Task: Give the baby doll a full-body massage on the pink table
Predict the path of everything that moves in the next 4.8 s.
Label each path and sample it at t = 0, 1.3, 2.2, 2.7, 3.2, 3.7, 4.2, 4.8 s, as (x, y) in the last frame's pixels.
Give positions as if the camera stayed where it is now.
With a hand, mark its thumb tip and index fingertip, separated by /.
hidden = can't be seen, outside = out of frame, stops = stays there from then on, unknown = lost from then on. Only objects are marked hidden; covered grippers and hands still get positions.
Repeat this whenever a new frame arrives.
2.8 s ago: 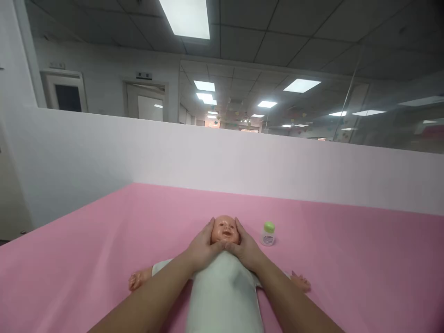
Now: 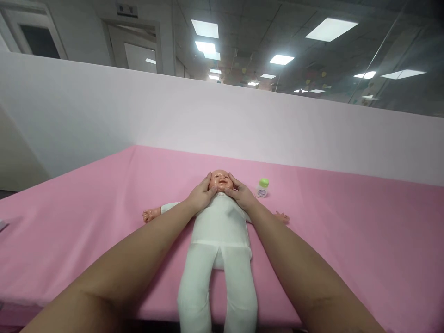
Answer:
left hand: (217, 185)/(210, 173) (217, 184)/(209, 172) (219, 189)/(211, 177) (213, 184)/(209, 177) (221, 191)/(214, 177) (221, 190)/(217, 185) (216, 187)/(215, 183) (218, 188)/(215, 181)
right hand: (225, 188)/(230, 173) (229, 183)/(227, 174) (223, 192)/(233, 176) (229, 188)/(232, 177) (223, 193)/(231, 177) (226, 191)/(228, 178) (227, 189)/(230, 180) (226, 191)/(229, 182)

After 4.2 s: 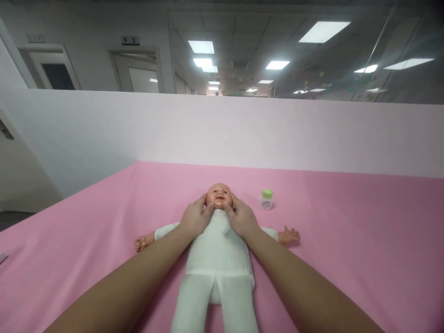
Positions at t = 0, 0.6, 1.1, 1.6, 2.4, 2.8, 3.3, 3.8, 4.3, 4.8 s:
left hand: (215, 204)/(214, 198) (217, 204)/(214, 196) (217, 204)/(215, 196) (219, 205)/(216, 197) (212, 198)/(215, 197) (213, 199)/(213, 197) (209, 199)/(210, 196) (257, 174)/(254, 177) (259, 185)/(260, 190) (257, 185)/(260, 190)
right hand: (226, 204)/(230, 193) (225, 207)/(229, 196) (225, 207)/(228, 198) (224, 207)/(229, 201) (231, 201)/(227, 198) (230, 202)/(227, 199) (233, 201)/(233, 196) (272, 200)/(268, 185) (268, 199)/(264, 185) (266, 202)/(261, 187)

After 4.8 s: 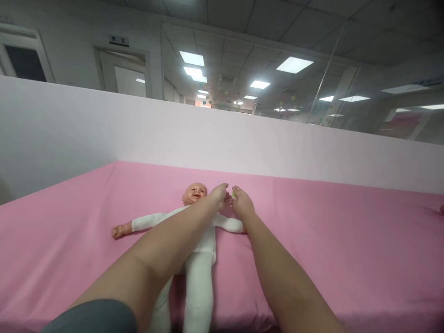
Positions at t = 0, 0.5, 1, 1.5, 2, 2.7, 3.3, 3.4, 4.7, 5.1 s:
left hand: (229, 184)/(232, 189) (177, 193)/(192, 199) (168, 190)/(187, 193) (173, 192)/(192, 196) (157, 187)/(177, 188) (162, 187)/(182, 191) (168, 190)/(187, 194) (168, 190)/(188, 194) (178, 193)/(191, 196) (171, 191)/(184, 193)
right hand: (237, 199)/(235, 187) (169, 243)/(166, 211) (171, 239)/(173, 212) (167, 249)/(168, 212) (170, 240)/(166, 216) (170, 243)/(171, 212) (164, 255)/(167, 213) (164, 252)/(168, 212) (166, 243)/(174, 206) (168, 244)/(169, 215)

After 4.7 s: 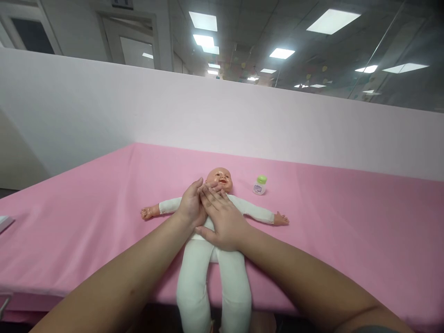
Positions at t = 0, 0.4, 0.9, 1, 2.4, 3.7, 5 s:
left hand: (204, 178)/(216, 181) (196, 175)/(209, 179) (202, 179)/(216, 182) (198, 177)/(213, 180) (207, 189)/(217, 190) (231, 259)/(248, 234) (210, 201)/(210, 190)
right hand: (196, 230)/(200, 192) (198, 231)/(196, 201) (196, 231)/(198, 194) (197, 228)/(201, 195) (228, 228)/(218, 218) (233, 203)/(228, 199) (224, 233)/(215, 205)

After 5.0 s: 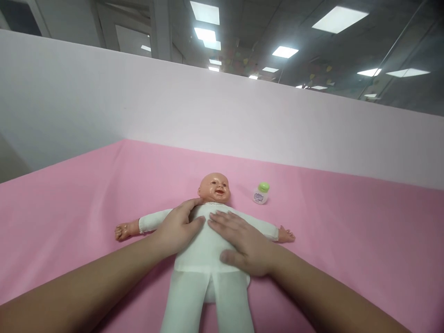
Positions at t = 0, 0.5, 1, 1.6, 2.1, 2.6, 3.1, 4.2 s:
left hand: (203, 215)/(204, 199) (216, 315)/(251, 301) (215, 233)/(220, 207) (207, 218)/(207, 202) (206, 213)/(209, 203) (207, 216)/(212, 204) (232, 283)/(254, 251) (203, 204)/(209, 204)
right hand: (219, 262)/(209, 222) (229, 220)/(223, 206) (231, 221)/(222, 209) outside (212, 271)/(203, 229) (224, 230)/(222, 206) (224, 227)/(223, 206) (212, 267)/(203, 228)

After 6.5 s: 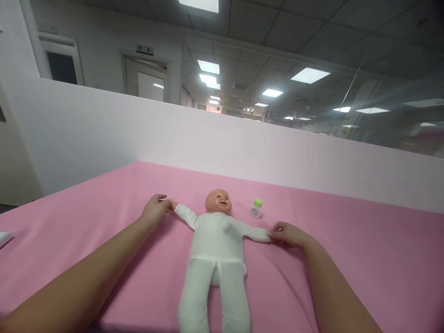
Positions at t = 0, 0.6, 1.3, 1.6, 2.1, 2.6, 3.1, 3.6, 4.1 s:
right hand: (270, 232)/(275, 235) (268, 219)/(264, 218) (268, 219)/(271, 224) (267, 219)/(269, 223) (269, 227)/(267, 223) (267, 220)/(267, 223) (269, 226)/(265, 223) (269, 222)/(271, 226) (270, 229)/(266, 226)

